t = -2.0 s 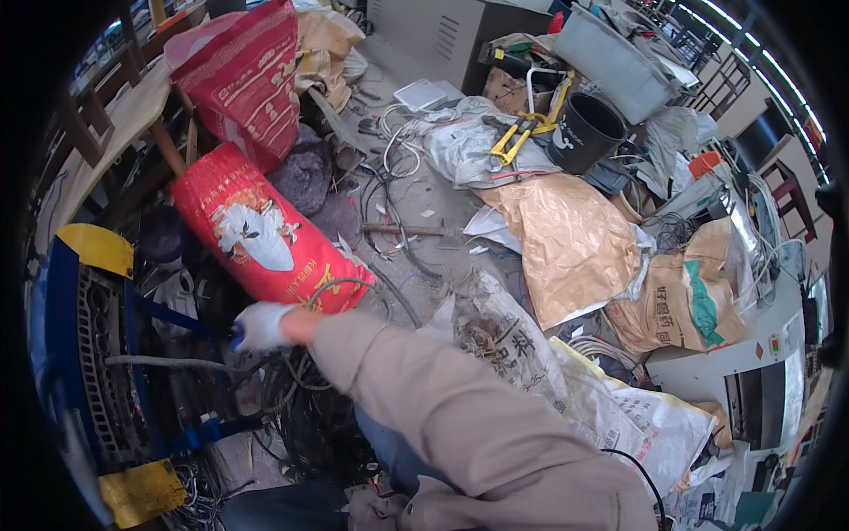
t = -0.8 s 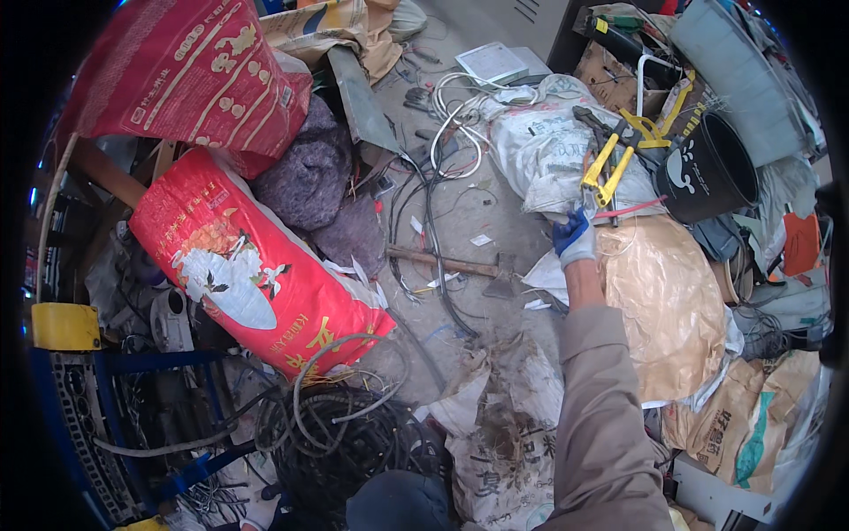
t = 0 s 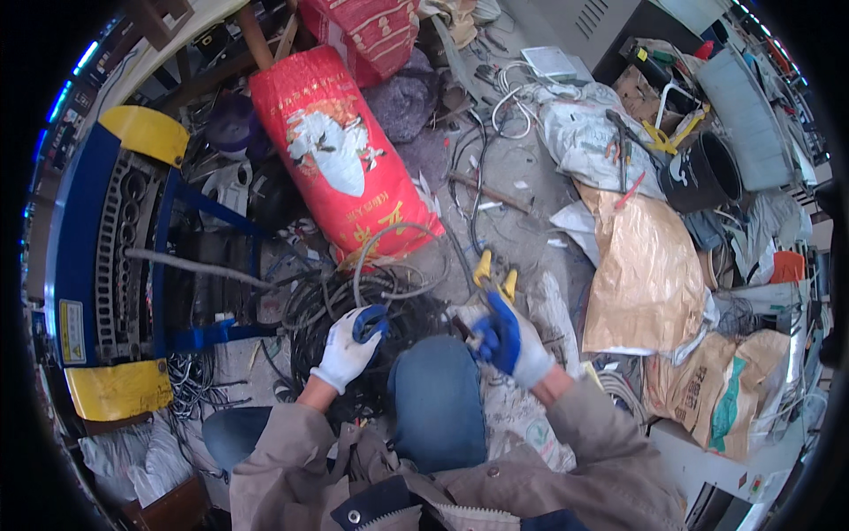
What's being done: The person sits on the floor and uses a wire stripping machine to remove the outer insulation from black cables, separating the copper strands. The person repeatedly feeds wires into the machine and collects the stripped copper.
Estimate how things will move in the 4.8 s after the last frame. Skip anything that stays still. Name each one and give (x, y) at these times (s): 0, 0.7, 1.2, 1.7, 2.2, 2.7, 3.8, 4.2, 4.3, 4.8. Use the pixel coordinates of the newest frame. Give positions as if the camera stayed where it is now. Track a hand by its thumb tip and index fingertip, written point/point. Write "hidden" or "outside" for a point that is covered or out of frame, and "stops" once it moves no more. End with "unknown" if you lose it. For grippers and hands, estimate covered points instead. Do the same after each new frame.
yellow-handled cable cutter: (492, 285) (386, 264) (400, 243) (185, 131) (158, 237) (126, 266) (115, 288) (164, 277) (177, 281) (217, 291)
left hand: (378, 329)/(377, 311) (343, 401)/(345, 390) (341, 371)/(335, 355) (203, 320)/(125, 318) (277, 356)/(285, 351) (215, 380)/(227, 392) (135, 393)/(139, 404) (154, 398)/(161, 402) (162, 405)/(171, 403) (221, 416)/(214, 402)
right hand: (492, 292)/(476, 316) (415, 291)/(423, 261) (463, 268)/(479, 261) (310, 425)/(359, 331) (163, 121)/(159, 68) (117, 102)/(117, 65) unknown

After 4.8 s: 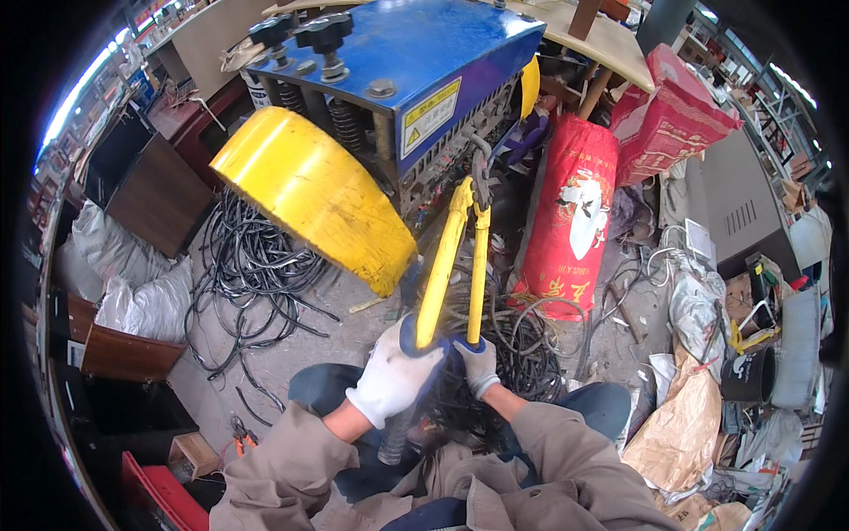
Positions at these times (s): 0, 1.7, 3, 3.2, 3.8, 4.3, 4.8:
yellow-handled cable cutter: (466, 239) (582, 294) stops
thick dark cable with yellow inner wires: (484, 159) (556, 300) (501, 265) (501, 265) (501, 285) (530, 282) (488, 338)
left hand: (443, 350)/(436, 333) (483, 303)/(488, 275) (501, 341)/(498, 318) (507, 335)/(503, 311) (484, 254)/(491, 250) (501, 302)/(490, 310) (467, 239)/(500, 235)
right hand: (453, 342)/(458, 342) (567, 288)/(565, 292) (406, 254)/(408, 264) (406, 257)/(411, 267) (446, 372)/(461, 364) (553, 304)/(556, 296) (513, 424)/(504, 417)

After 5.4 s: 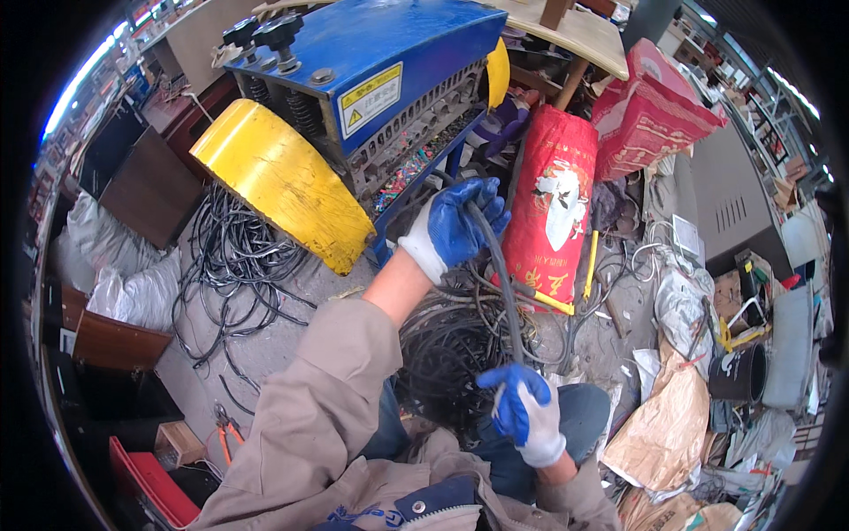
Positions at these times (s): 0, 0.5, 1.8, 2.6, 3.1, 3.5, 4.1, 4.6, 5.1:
thick dark cable with yellow inner wires: (504, 279) (527, 268) (481, 198) (497, 176) (198, 224) stops
left hand: (479, 187)/(503, 190) (515, 202)/(521, 203) (493, 192)/(503, 198) (511, 206)/(505, 206) (545, 229)/(519, 208) (584, 308)/(585, 296) (550, 359)/(552, 342) (319, 423)/(348, 395) (239, 247)/(250, 242)
right hand: (517, 369)/(491, 375) (555, 380)/(534, 376) (487, 233)/(481, 238) (503, 220)/(503, 211) (480, 265)/(481, 269) (471, 296)/(473, 300) (477, 328)/(484, 324) (468, 341)/(477, 339) (462, 360)/(469, 358)

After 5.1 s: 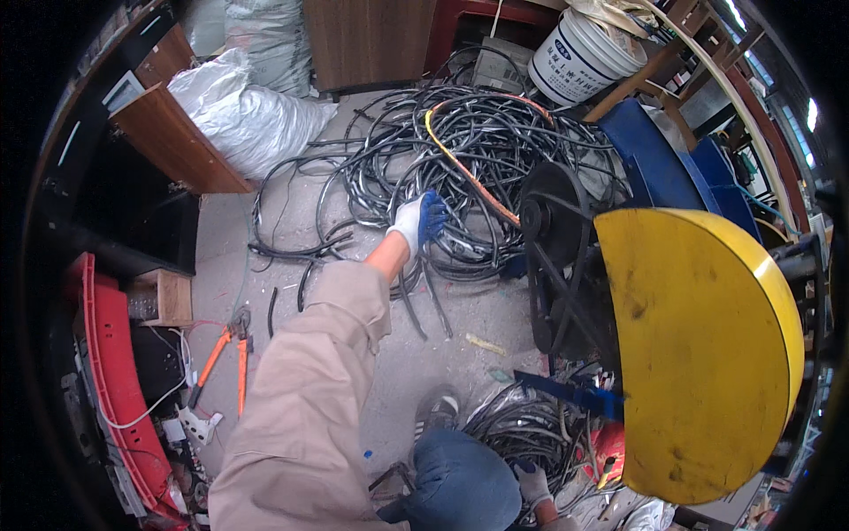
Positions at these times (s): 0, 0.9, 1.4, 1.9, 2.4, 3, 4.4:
thick dark cable with yellow inner wires: (431, 129) (426, 145) (350, 174) hidden hidden hidden hidden
bunch of copper strands: hidden (473, 216) (412, 277) outside outside (563, 520) outside
left hand: (427, 193)/(441, 198) (443, 174)/(435, 181) (358, 176)/(380, 161) (353, 523)/(389, 450) outside/(449, 520) outside outside
right hand: (514, 468)/(516, 467) (513, 480)/(515, 476) (535, 454)/(535, 448) outside/(538, 515) outside outside outside

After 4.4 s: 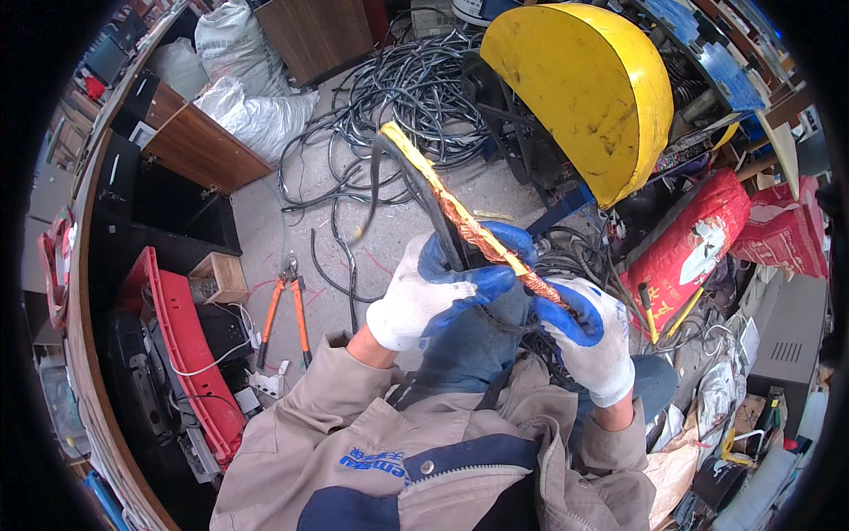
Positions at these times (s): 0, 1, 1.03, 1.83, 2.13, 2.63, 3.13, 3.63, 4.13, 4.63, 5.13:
thick dark cable with yellow inner wires: (418, 173) (415, 209) (419, 212) (426, 209) (427, 214) (426, 212) (428, 218) (430, 212) (424, 202) stops
bunch of copper strands: (511, 263) (597, 282) (603, 282) (599, 278) (593, 282) (589, 279) (594, 281) (594, 288) (595, 291) (586, 291) (585, 285)
left hand: (504, 281)/(512, 239) (460, 244)/(468, 225) (461, 248)/(466, 225) (473, 254)/(482, 212) (475, 248)/(487, 219) (492, 255)/(498, 226) (494, 268)/(498, 227) (479, 242)/(492, 217) (474, 241)/(485, 217) (456, 236)/(456, 217) (452, 241)/(455, 207)
right hand: (538, 318)/(546, 281) (633, 304)/(641, 272) (635, 303)/(644, 271) (618, 309)/(615, 285) (613, 309)/(610, 286) (606, 313)/(601, 293) (606, 316)/(600, 298) (603, 310)/(597, 299) (602, 315)/(599, 295) (593, 320)/(590, 296) (596, 313)/(591, 295)

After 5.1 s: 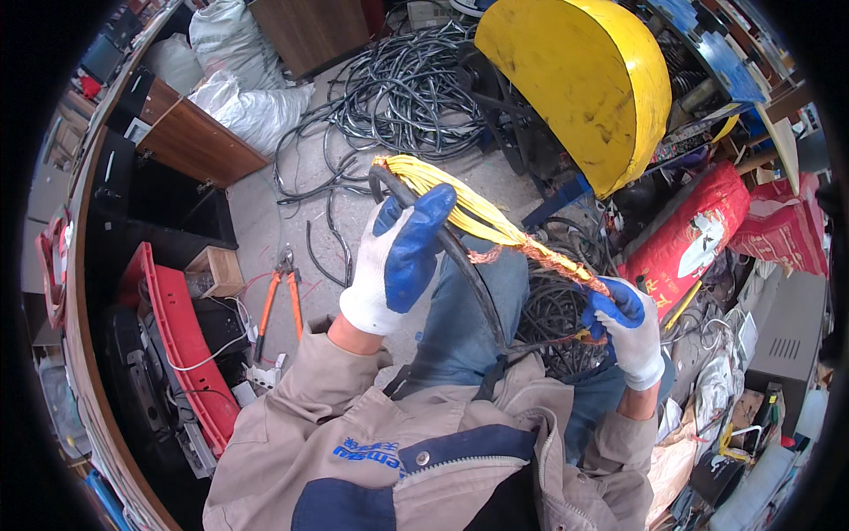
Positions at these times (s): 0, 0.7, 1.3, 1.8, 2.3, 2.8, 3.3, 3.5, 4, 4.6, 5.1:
thick dark cable with yellow inner wires: (419, 187) (423, 188) (415, 185) (408, 183) (441, 173) (398, 132) (376, 128) (364, 130) (326, 142) (242, 205) (315, 274)
bunch of copper strands: (581, 276) (549, 289) (517, 275) (520, 278) (535, 314) (572, 331) (562, 349) (553, 347) (556, 363) (651, 340) (651, 302)
left hand: (444, 230)/(447, 195) (454, 224)/(465, 192) (435, 202)/(440, 181) (393, 173)/(420, 167) (467, 188)/(483, 187) (389, 110)/(414, 111) (343, 96)/(351, 95) (331, 100)/(339, 99) (287, 115)/(294, 117) (199, 174)/(207, 174) (315, 183)/(305, 171)
right hand: (592, 304)/(587, 286) (547, 310)/(553, 252) (526, 277)/(511, 273) (524, 286)/(507, 275) (505, 253)/(497, 260) (565, 288)/(542, 304) (550, 301)/(531, 334) (544, 303)/(526, 337) (551, 339)/(535, 360) (683, 286)/(657, 283) (713, 272)/(694, 249)

